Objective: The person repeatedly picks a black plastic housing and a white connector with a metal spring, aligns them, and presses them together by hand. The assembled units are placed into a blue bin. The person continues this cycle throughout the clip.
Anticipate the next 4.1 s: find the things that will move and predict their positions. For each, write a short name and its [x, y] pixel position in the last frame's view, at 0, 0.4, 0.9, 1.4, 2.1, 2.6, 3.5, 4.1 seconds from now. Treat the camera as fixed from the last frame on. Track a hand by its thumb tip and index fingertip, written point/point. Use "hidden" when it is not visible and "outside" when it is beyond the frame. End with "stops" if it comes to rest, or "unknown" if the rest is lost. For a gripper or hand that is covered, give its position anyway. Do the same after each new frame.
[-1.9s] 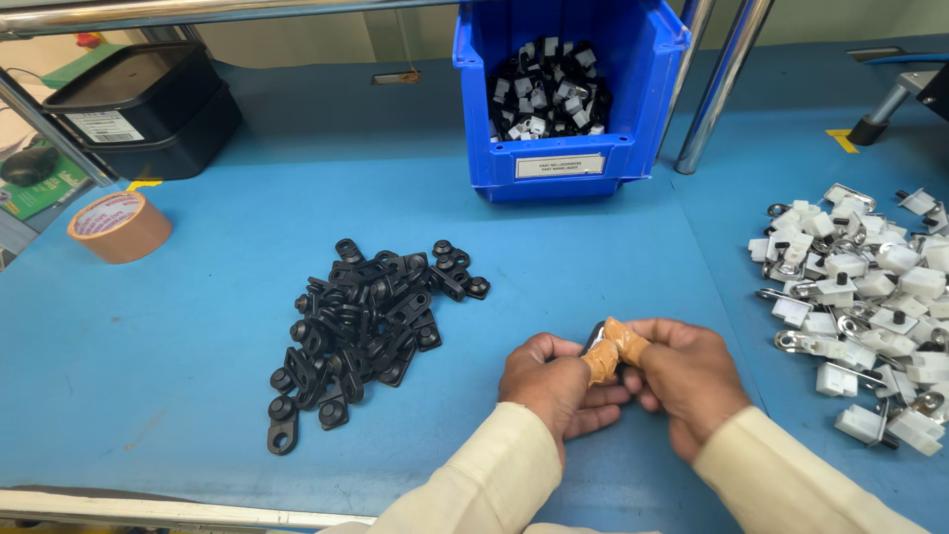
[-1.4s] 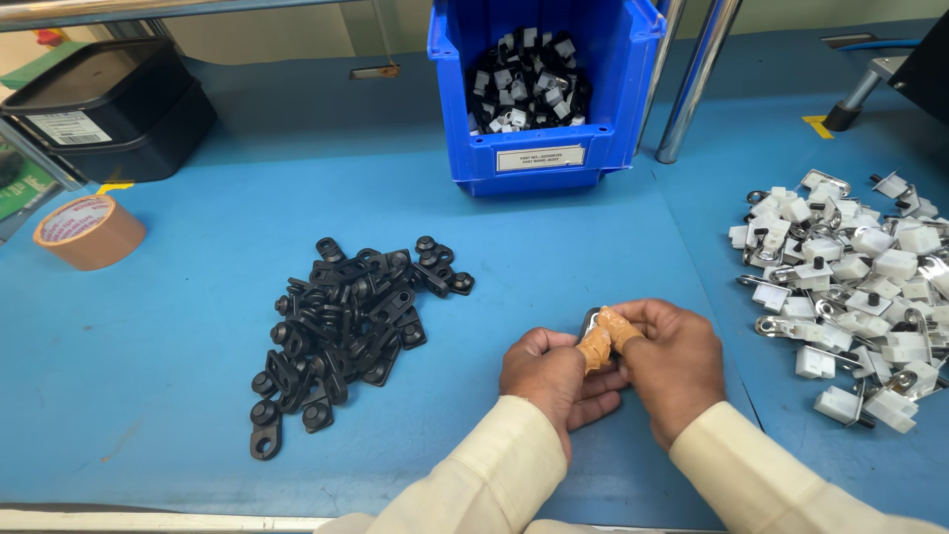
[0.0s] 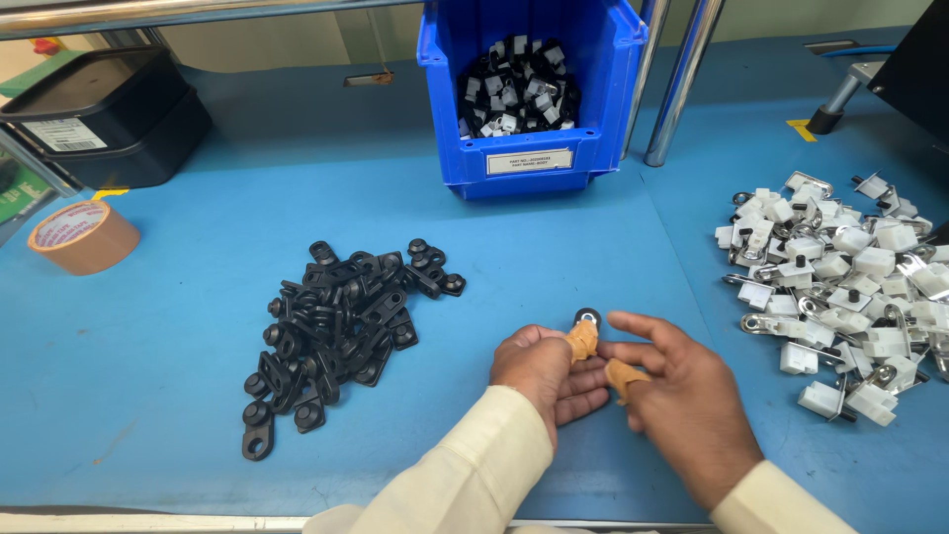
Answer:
black plastic housing: hidden hidden hidden hidden hidden hidden [564, 326] [577, 363]
white connector with metal spring: hidden hidden hidden hidden [630, 270] [626, 271] [652, 311] [635, 304]
left hand: [563, 352]/[573, 340] [596, 360]/[569, 326] [569, 369]/[573, 352] [456, 350]/[454, 340] [424, 284]/[422, 272] [409, 244]/[406, 236] [550, 324]/[565, 304] [553, 365]/[568, 355]
right hand: [615, 371]/[612, 322] [621, 329]/[608, 315] [627, 333]/[607, 326] [682, 229]/[678, 212] [710, 274]/[710, 258] [614, 287]/[616, 257] [642, 324]/[659, 298] [638, 324]/[638, 289]

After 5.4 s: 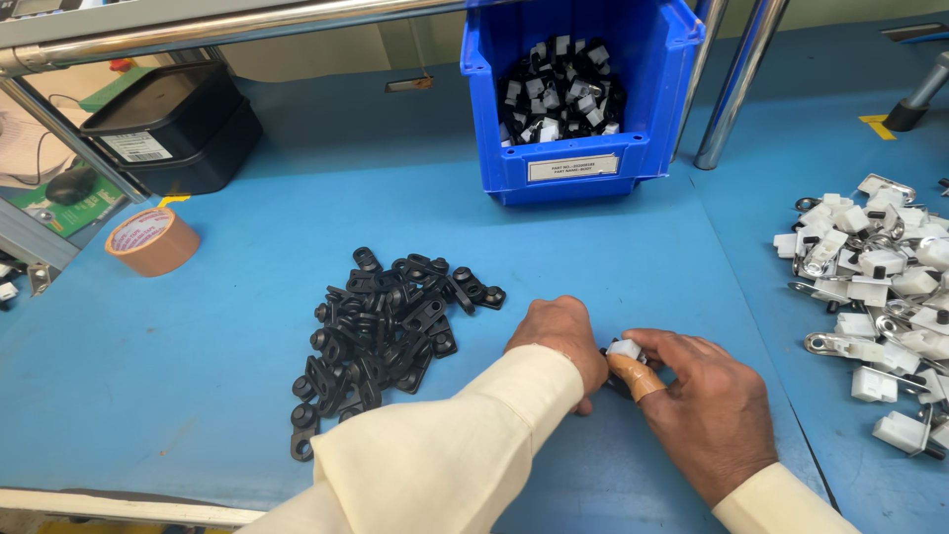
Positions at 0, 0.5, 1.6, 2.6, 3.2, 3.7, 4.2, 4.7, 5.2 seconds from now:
white connector with metal spring: [624, 350] [614, 363] [603, 348] [605, 361] [602, 360] [603, 368] [612, 358] [605, 362] [604, 368]
left hand: [591, 369]/[579, 373] [577, 351]/[591, 363] [588, 367]/[594, 384] [621, 370]/[597, 377] [611, 387]/[594, 345] [618, 387]/[600, 359] [616, 389]/[605, 348] [604, 397]/[594, 352] [603, 399]/[595, 363]
right hand: [634, 373]/[633, 334] [625, 376]/[613, 350] [621, 355]/[597, 336] [601, 340]/[612, 334] [628, 348]/[625, 365] [649, 372]/[622, 351] [660, 389]/[636, 376] [646, 385]/[630, 379] [650, 381]/[635, 375]

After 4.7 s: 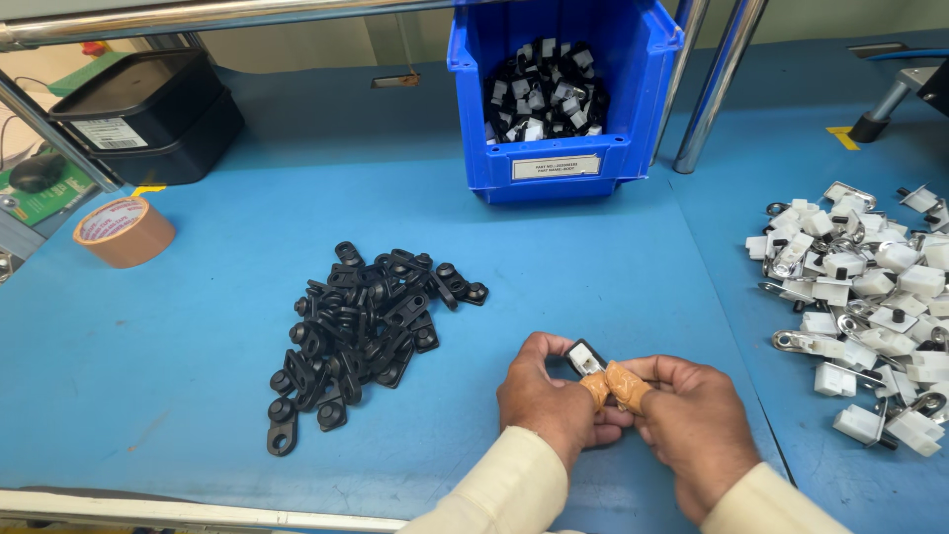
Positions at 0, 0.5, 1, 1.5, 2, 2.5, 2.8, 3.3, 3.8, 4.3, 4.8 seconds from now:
black plastic housing: [584, 356] [583, 362] [604, 340] [610, 333] [603, 340] [610, 346] [611, 359] [614, 356] [617, 346] [619, 331] [602, 328]
white connector with metal spring: [586, 360] [585, 368] [606, 343] [611, 332] [606, 344] [613, 346] [617, 360] [623, 356] [618, 346] [619, 332] [602, 330]
left hand: [584, 395]/[575, 350] [584, 396]/[576, 361] [588, 348]/[610, 354] [589, 357]/[610, 350] [592, 346]/[599, 359] [587, 363]/[599, 360] [596, 382]/[606, 364] [590, 383]/[593, 356] [603, 366]/[609, 363] [614, 358]/[616, 350] [583, 364]/[594, 346]
right hand: [625, 383]/[610, 377] [629, 379]/[615, 374] [643, 332]/[628, 353] [637, 349]/[626, 354] [647, 343]/[626, 362] [651, 351]/[628, 351] [641, 348]/[626, 352] [664, 345]/[639, 346] [658, 326]/[639, 337] [672, 334]/[645, 326] [647, 349]/[628, 329]

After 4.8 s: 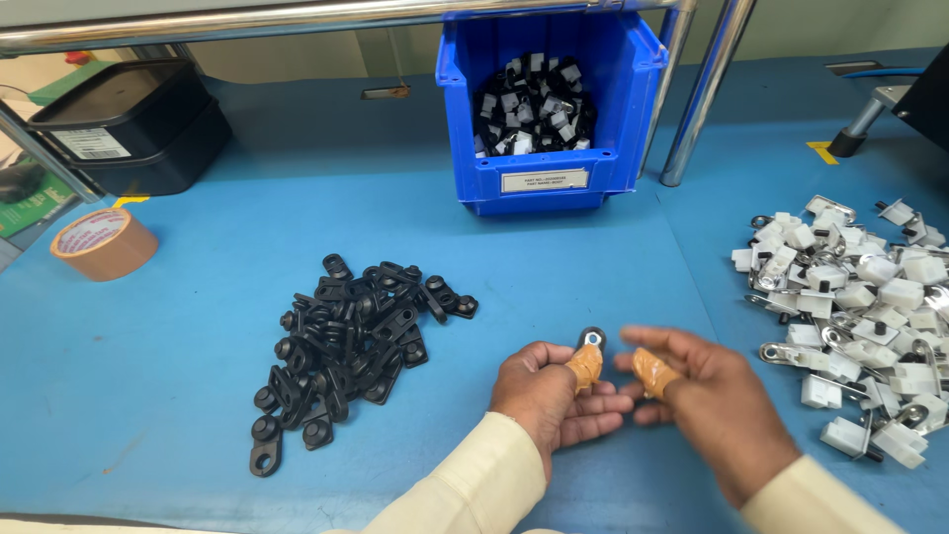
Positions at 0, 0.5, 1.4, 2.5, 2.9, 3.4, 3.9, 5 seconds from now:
black plastic housing: [592, 341] [607, 356] [589, 366] hidden hidden hidden hidden hidden
black plastic housing: hidden hidden hidden hidden [524, 301] [553, 388] [553, 388] [603, 376]
white connector with metal spring: [802, 357] [802, 357] [802, 357] [802, 357] [811, 355] [761, 355] [739, 336] [618, 353]
left hand: [573, 377]/[585, 359] [578, 369]/[589, 359] [584, 379]/[576, 356] [434, 288]/[443, 280] [514, 312]/[513, 277] [534, 360]/[532, 340] [526, 411]/[529, 356] [584, 372]/[565, 372]
right hand: [637, 362]/[618, 341] [622, 351]/[606, 332] [630, 349]/[614, 347] [641, 414]/[632, 405] [793, 368]/[814, 337] [781, 358]/[766, 311] [741, 352]/[749, 315] [617, 367]/[624, 338]

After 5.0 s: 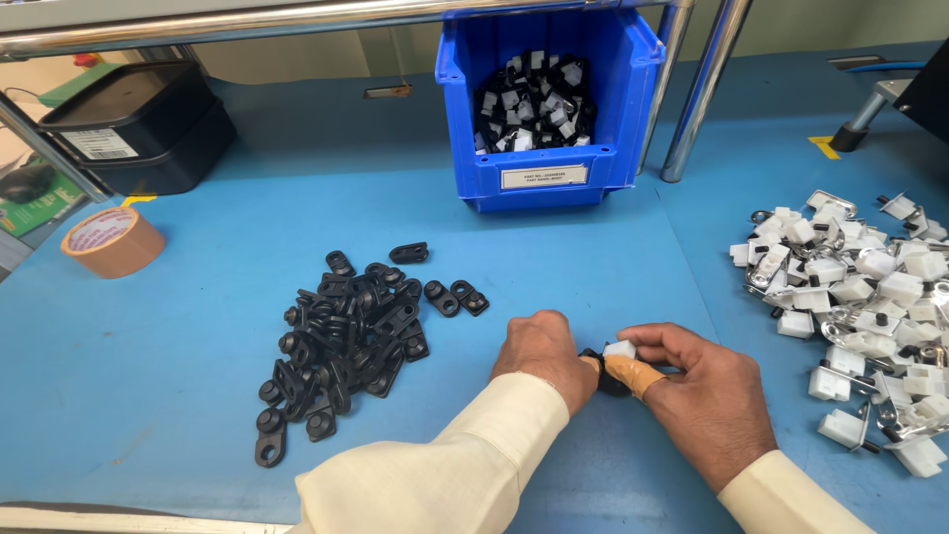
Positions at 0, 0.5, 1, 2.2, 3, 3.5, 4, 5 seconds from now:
black plastic housing: [605, 375] [592, 371] [576, 365] [568, 375] [578, 381] [573, 384] [563, 382] [551, 353]
white connector with metal spring: [620, 352] [603, 348] [590, 358] [582, 351] [576, 348] [564, 353] [563, 363] [555, 352]
left hand: [585, 371]/[566, 372] [564, 367]/[569, 379] [566, 354]/[570, 371] [548, 364]/[548, 366] [549, 378]/[543, 372] [554, 378]/[552, 386] [543, 370]/[559, 376] [567, 370]/[546, 368]
right hand: [619, 366]/[625, 336] [606, 366]/[608, 329] [593, 370]/[585, 341] [584, 364]/[583, 332] [582, 366]/[571, 333] [573, 350]/[564, 337] [568, 358]/[562, 336] [576, 319]/[579, 354]

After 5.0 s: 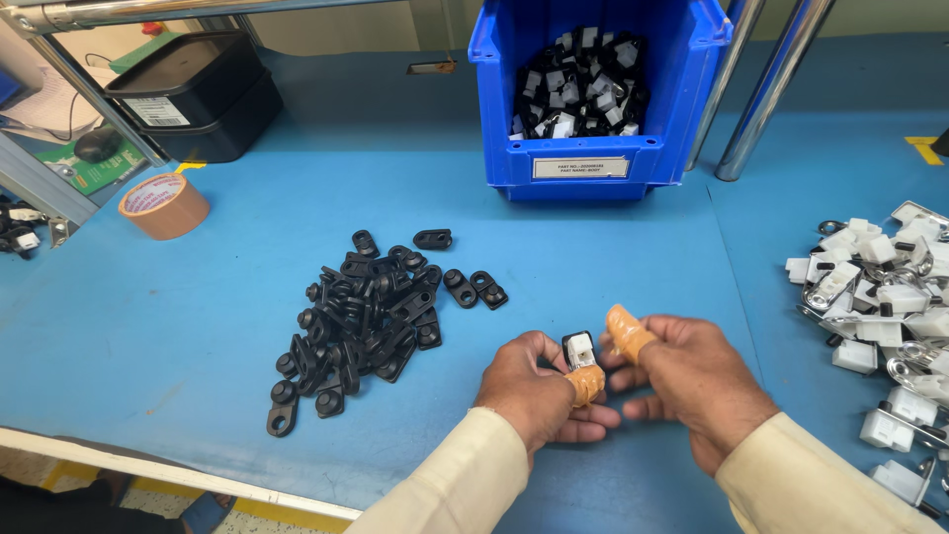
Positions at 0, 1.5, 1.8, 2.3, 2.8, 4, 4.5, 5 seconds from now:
black plastic housing: [578, 350] [584, 366] [584, 362] [583, 363] [602, 338] [612, 355] [614, 357] [613, 348]
white connector with metal spring: [581, 352] [585, 368] [589, 366] [591, 365] [602, 337] [617, 359] [618, 362] [616, 350]
left hand: [593, 370]/[572, 365] [593, 391]/[586, 356] [584, 400]/[589, 357] [584, 392]/[581, 363] [583, 350]/[599, 352] [610, 379]/[604, 373] [622, 379]/[607, 372] [588, 367]/[599, 364]
right hand: [609, 318]/[609, 354] [630, 364]/[613, 380] [630, 375]/[614, 375] [627, 368]/[612, 373] [638, 326]/[622, 352] [654, 342]/[636, 346] [645, 338]/[628, 338] [647, 373]/[639, 337]

